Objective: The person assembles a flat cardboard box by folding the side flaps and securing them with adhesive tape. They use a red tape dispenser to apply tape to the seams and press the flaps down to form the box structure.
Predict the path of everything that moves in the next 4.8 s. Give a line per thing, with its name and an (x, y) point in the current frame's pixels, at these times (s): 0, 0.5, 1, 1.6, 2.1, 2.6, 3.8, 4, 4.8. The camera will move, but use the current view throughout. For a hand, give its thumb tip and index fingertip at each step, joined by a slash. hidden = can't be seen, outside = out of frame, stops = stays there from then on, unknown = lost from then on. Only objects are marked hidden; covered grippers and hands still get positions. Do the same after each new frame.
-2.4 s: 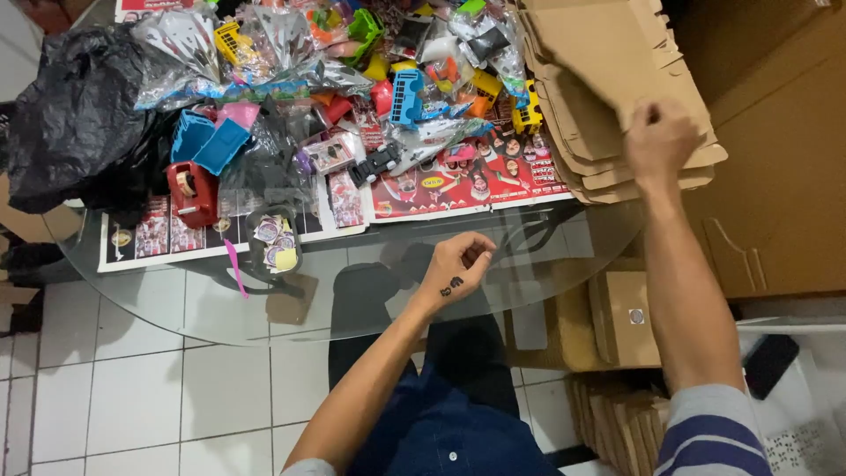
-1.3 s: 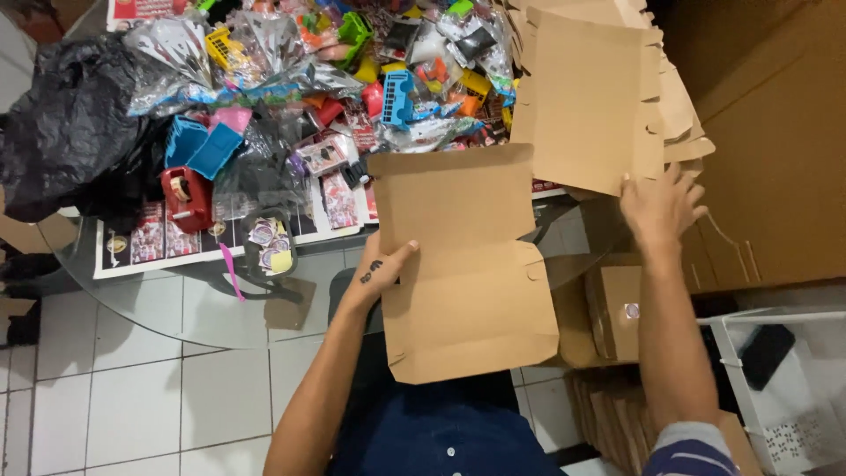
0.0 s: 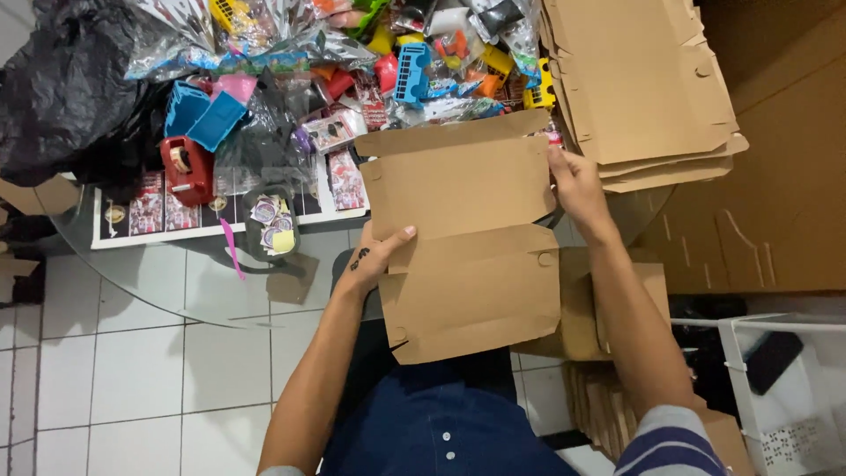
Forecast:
flat brown cardboard box blank: (463, 235) (453, 224) (438, 248) (452, 234) (457, 239) stops
left hand: (421, 223)/(419, 214) (412, 217)/(403, 210) (370, 219)/(364, 194) (416, 257)/(414, 237) (435, 269)/(413, 236) (433, 273)/(419, 242) (368, 270)/(361, 236) (214, 221)/(202, 202) (180, 177)/(188, 187)
right hand: (544, 138)/(528, 168) (529, 180)/(527, 191) (514, 236)/(513, 229) (484, 245)/(496, 219) (476, 255)/(504, 229) (478, 251)/(506, 225) (394, 273)/(395, 240) (396, 275)/(398, 250) (400, 276)/(404, 257)

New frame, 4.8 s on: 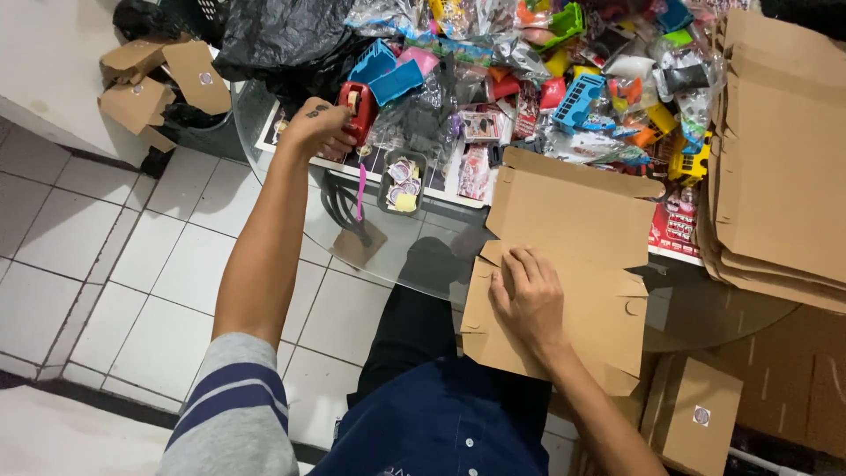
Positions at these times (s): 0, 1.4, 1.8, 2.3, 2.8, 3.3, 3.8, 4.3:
small strip of clear tape: hidden (365, 155) (498, 259) (528, 252) (521, 249) stops
left hand: (350, 115)/(347, 126) (368, 160)/(375, 163) (495, 269)/(524, 251) (516, 256)/(529, 219) (512, 247)/(509, 255) (508, 241)/(505, 250) (511, 241)/(506, 256) (509, 242)/(503, 240)
right hand: (496, 273)/(506, 258) (497, 269)/(504, 253) (501, 268)/(501, 252) (533, 256)/(529, 255) (527, 250)/(523, 248) (535, 253)/(532, 254) (529, 255)/(529, 259) (529, 255)/(529, 261)

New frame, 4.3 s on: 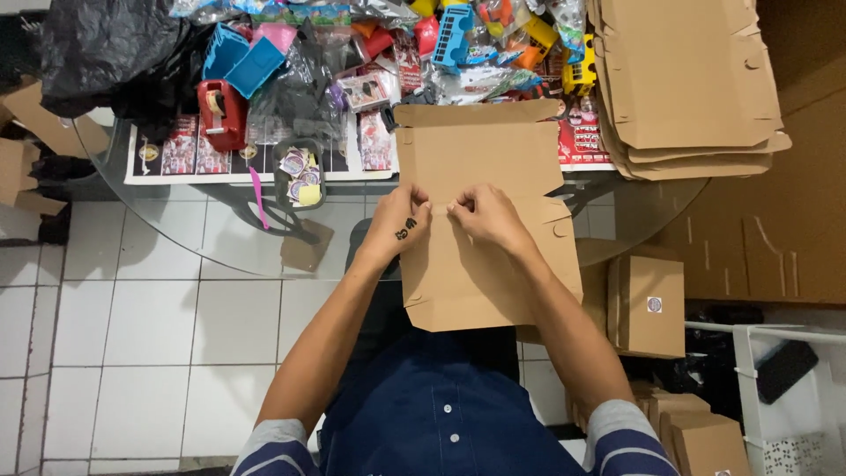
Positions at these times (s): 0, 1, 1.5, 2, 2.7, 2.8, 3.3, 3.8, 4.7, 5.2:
red tape dispenser: (222, 115) (222, 115) (222, 115) (222, 115) (222, 115) (222, 115) (222, 115) (220, 109) (232, 127) (315, 177)
left hand: (426, 204)/(422, 203) (429, 203)/(423, 200) (431, 205)/(423, 202) (420, 198)/(422, 198) (433, 207)/(425, 198) (427, 206)/(422, 197) (264, 157)/(233, 144) (246, 124)/(226, 135) (224, 160)/(233, 147) (258, 225)/(300, 177)

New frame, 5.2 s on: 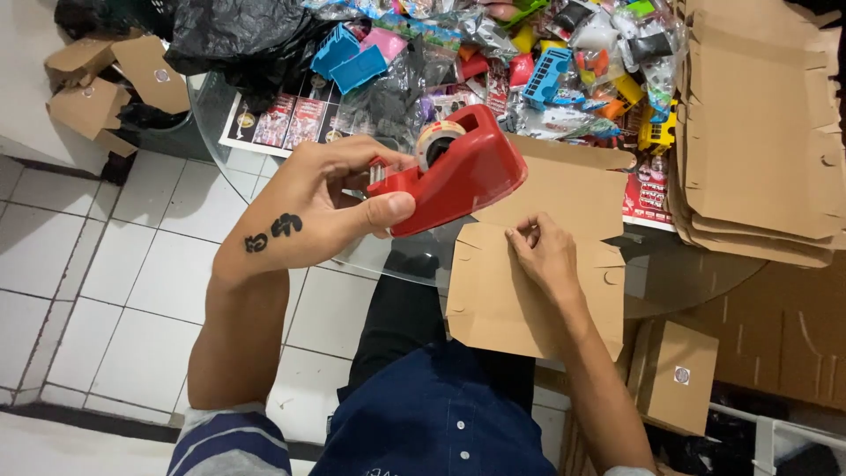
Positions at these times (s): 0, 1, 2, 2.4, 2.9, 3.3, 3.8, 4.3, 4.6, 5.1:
red tape dispenser: (452, 172) (292, 90) (302, 106) stops
left hand: (407, 202)/(428, 169) (303, 103)/(283, 115) (319, 125)/(262, 93) (474, 230)/(480, 221) (486, 244)/(489, 239) (486, 252)/(490, 237) (487, 247)/(488, 239) (480, 256)/(483, 243) (485, 251)/(485, 244) (486, 251)/(486, 238)
right hand: (511, 231)/(519, 233) (510, 230)/(518, 234) (507, 232)/(517, 232) (511, 230)/(522, 228) (505, 231)/(522, 228) (511, 234)/(520, 229) (510, 232)/(519, 230) (513, 237)/(514, 226) (499, 255)/(499, 237) (494, 254)/(501, 235)

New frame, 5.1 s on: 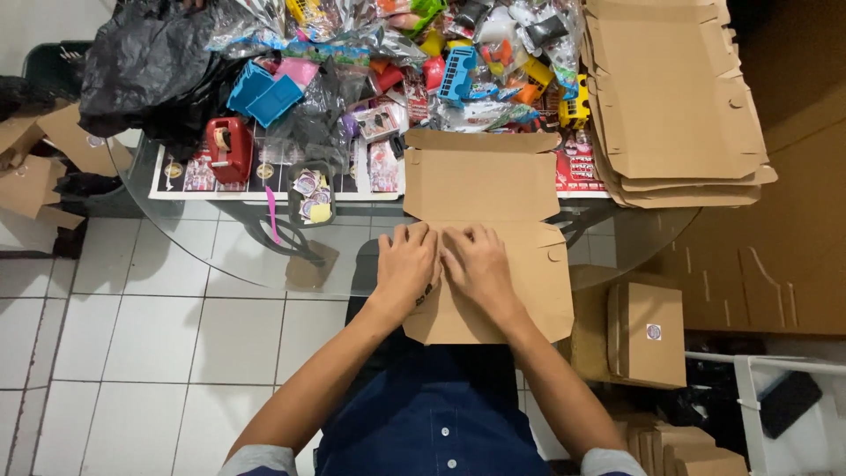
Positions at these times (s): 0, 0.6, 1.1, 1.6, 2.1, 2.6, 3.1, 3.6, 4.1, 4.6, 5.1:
left hand: (433, 253)/(431, 241) (464, 257)/(468, 239) (522, 266)/(527, 237) (545, 217)/(542, 208) (535, 214)/(534, 198) (536, 191)/(537, 154) (516, 207)/(522, 186) (512, 209)/(515, 182) (516, 214)/(523, 183) (511, 215)/(522, 184) (518, 197)/(518, 162)
right hand: (443, 254)/(445, 234) (546, 225)/(561, 214) (551, 212)/(561, 215) (549, 204)/(551, 204) (541, 210)/(544, 205) (533, 216)/(532, 201) (520, 234)/(526, 206) (525, 222)/(531, 198) (528, 189)/(527, 168) (527, 190)/(529, 177) (524, 186)/(530, 164)

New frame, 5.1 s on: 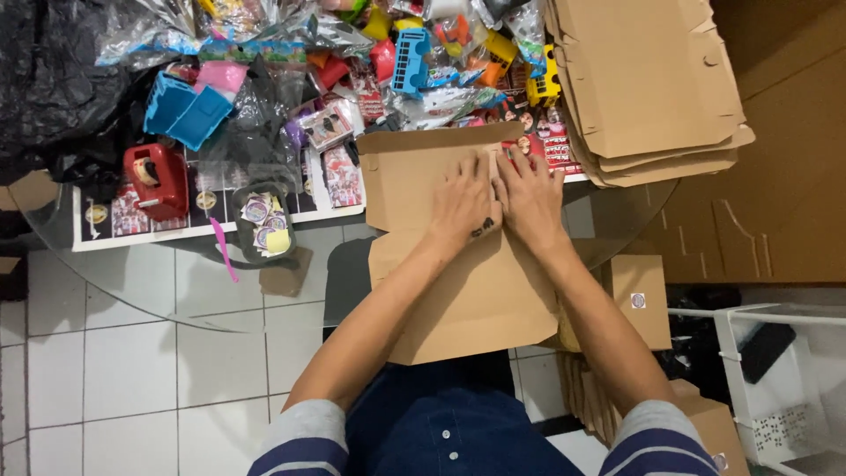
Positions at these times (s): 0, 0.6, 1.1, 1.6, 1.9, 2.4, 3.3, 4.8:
left hand: (490, 191)/(486, 153) (488, 196)/(483, 154) (486, 202)/(480, 159) (486, 199)/(480, 151) (478, 176)/(479, 143) (431, 233)/(437, 206) (420, 217)/(402, 181) (412, 225)/(401, 206)
right hand: (496, 178)/(499, 153) (496, 180)/(505, 151) (493, 180)/(497, 149) (503, 213)/(506, 188) (500, 233)/(508, 204) (524, 189)/(544, 167) (435, 203)/(439, 173) (421, 191)/(390, 164)

